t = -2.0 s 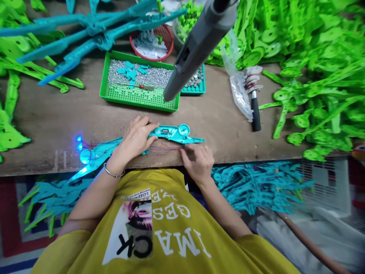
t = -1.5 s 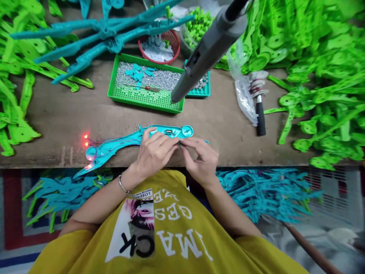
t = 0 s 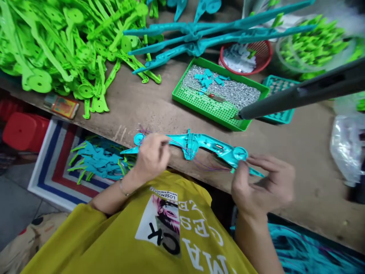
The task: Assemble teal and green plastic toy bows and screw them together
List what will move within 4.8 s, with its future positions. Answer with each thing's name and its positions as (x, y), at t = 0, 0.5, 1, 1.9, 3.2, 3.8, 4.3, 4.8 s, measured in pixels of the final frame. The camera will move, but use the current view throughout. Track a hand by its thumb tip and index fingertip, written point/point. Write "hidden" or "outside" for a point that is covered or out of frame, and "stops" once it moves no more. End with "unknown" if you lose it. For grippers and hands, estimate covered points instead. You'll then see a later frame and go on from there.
thin red and blue LED wire: (197, 161) (179, 145) (203, 134) (263, 195) (215, 174) (284, 177) (254, 160) (251, 159)
left hand: (168, 147)/(173, 141) (153, 150)/(129, 122) (150, 147)/(132, 119) (227, 126)/(227, 123) (137, 126)/(130, 118) (194, 174)/(208, 175) (188, 153)/(191, 153) (182, 150)/(185, 151)
right hand: (236, 160)/(241, 160) (153, 134)/(148, 132) (206, 127)/(205, 118) outside (343, 198)/(364, 211) (184, 186)/(200, 139) (204, 159)/(196, 155) (199, 160)/(194, 154)

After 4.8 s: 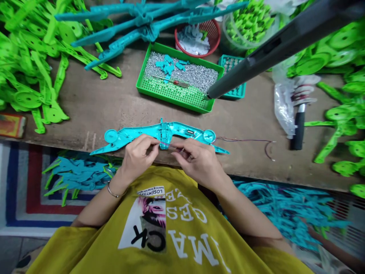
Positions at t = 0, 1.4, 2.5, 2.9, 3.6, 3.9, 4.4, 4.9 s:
thin red and blue LED wire: (217, 139) (177, 135) (171, 134) (167, 135) (167, 137) (168, 138) (168, 138) (168, 141)
left hand: (157, 145)/(160, 145) (155, 142)/(154, 137) (155, 134)/(157, 133) (148, 132)/(152, 132) (145, 135)/(148, 135) (142, 133)/(144, 131) (143, 136)/(145, 135) (145, 142)/(147, 140)
right hand: (175, 151)/(169, 145) (181, 131)/(179, 134) (174, 133)/(172, 134) (172, 139)/(166, 131) (175, 143)/(166, 134) (176, 141)/(167, 134) (174, 134)/(172, 123) (171, 137)/(170, 130)

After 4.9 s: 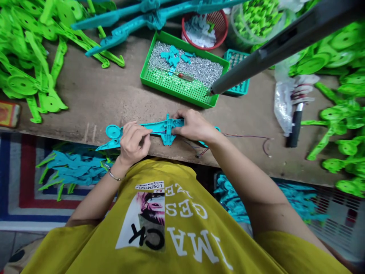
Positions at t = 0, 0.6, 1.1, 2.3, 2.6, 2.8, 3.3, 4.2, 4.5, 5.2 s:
teal plastic bow half: (167, 129) (168, 128) (187, 121) stops
thin red and blue LED wire: (171, 135) (177, 131) (183, 141) (183, 123) (211, 140) (214, 140) (178, 114) (211, 142) stops
green plastic bow limb: hidden hidden hidden hidden hidden hidden (82, 80) (125, 129) (125, 124) (128, 120)
left hand: (148, 135)/(150, 133) (98, 127)/(93, 121) (91, 124)/(85, 119) (125, 121)/(124, 120) (136, 128)/(135, 126) (116, 105)/(118, 98) (81, 69)/(81, 61) (113, 130)/(129, 124) (109, 123)/(129, 119) (115, 116)/(136, 116)
right hand: (174, 131)/(173, 124) (179, 126)/(173, 123) (186, 155)/(188, 153) (193, 124)/(199, 118) (138, 127)/(135, 126) (153, 119)/(151, 120) (178, 115)/(175, 115) (173, 114)/(166, 115) stops

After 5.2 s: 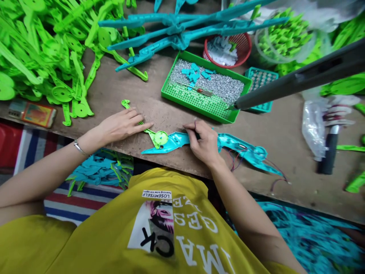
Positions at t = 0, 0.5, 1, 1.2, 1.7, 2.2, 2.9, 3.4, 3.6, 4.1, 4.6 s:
thin red and blue LED wire: (233, 161) (240, 154) (157, 111) (153, 116) (145, 120) (149, 120) (148, 122) (149, 126) (147, 125) (149, 134) (190, 140)
left hand: (135, 124)/(153, 126) (160, 159)/(157, 128) (166, 159)/(145, 126) (167, 160)/(138, 124) (141, 137)/(115, 118) (141, 132)/(124, 119) (146, 132)/(137, 122) (150, 132)/(139, 123) stops
right hand: (189, 129)/(182, 129) (183, 126)/(177, 126) (159, 126)/(154, 126) (155, 128)/(151, 129) (151, 129)/(146, 130) (149, 131)/(148, 131) (150, 131)/(148, 131) (152, 133)/(149, 124) (152, 132)/(149, 124) (151, 134)/(147, 133) (152, 138)/(148, 133)

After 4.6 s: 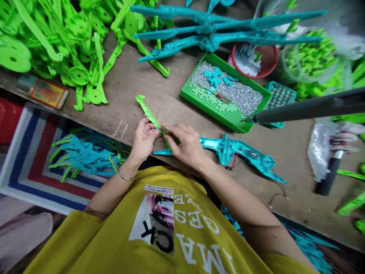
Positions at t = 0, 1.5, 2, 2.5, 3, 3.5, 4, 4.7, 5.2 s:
teal plastic bow half: (225, 148) (225, 148) (225, 148) (229, 149) (229, 148) (232, 147) (234, 147) (207, 144) (211, 144)
thin red and blue LED wire: (205, 142) (215, 141) (218, 142) (238, 161) (238, 161) (240, 160) (191, 137) (203, 139) (205, 139)
left hand: (163, 130)/(154, 120) (167, 130)/(152, 117) (164, 132)/(149, 112) (178, 155)/(181, 137) (184, 155)/(185, 138) (184, 153)/(186, 138) stops
right hand: (166, 135)/(161, 130) (175, 144)/(171, 142) (184, 144)/(179, 144) (187, 139)/(183, 141) (190, 142)/(186, 143) (198, 140)/(194, 142) (199, 142)/(193, 142) (211, 142)/(205, 143) (213, 143)/(206, 143)

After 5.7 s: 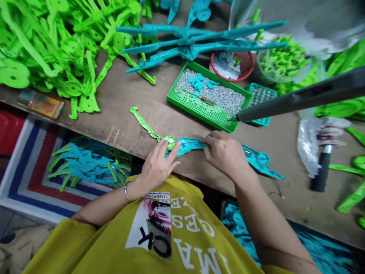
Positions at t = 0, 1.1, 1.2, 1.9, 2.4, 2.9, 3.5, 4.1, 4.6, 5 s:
thin red and blue LED wire: (197, 140) (179, 142) (180, 141) (185, 141) (188, 141) (186, 141) (181, 141) (173, 140) (169, 142) (168, 144)
left hand: (177, 161)/(178, 143) (169, 162)/(162, 142) (169, 162)/(162, 141) (168, 161)/(162, 140) (167, 164)/(162, 142) (166, 163)/(163, 142) (167, 162)/(163, 141) (166, 164)/(162, 142) stops
right hand: (206, 144)/(202, 146) (140, 129)/(139, 132) (140, 128)/(139, 131) (150, 124)/(148, 127) (150, 123)/(148, 125) (148, 119)/(144, 122) (142, 120)/(138, 124) (145, 121)/(138, 120) stops

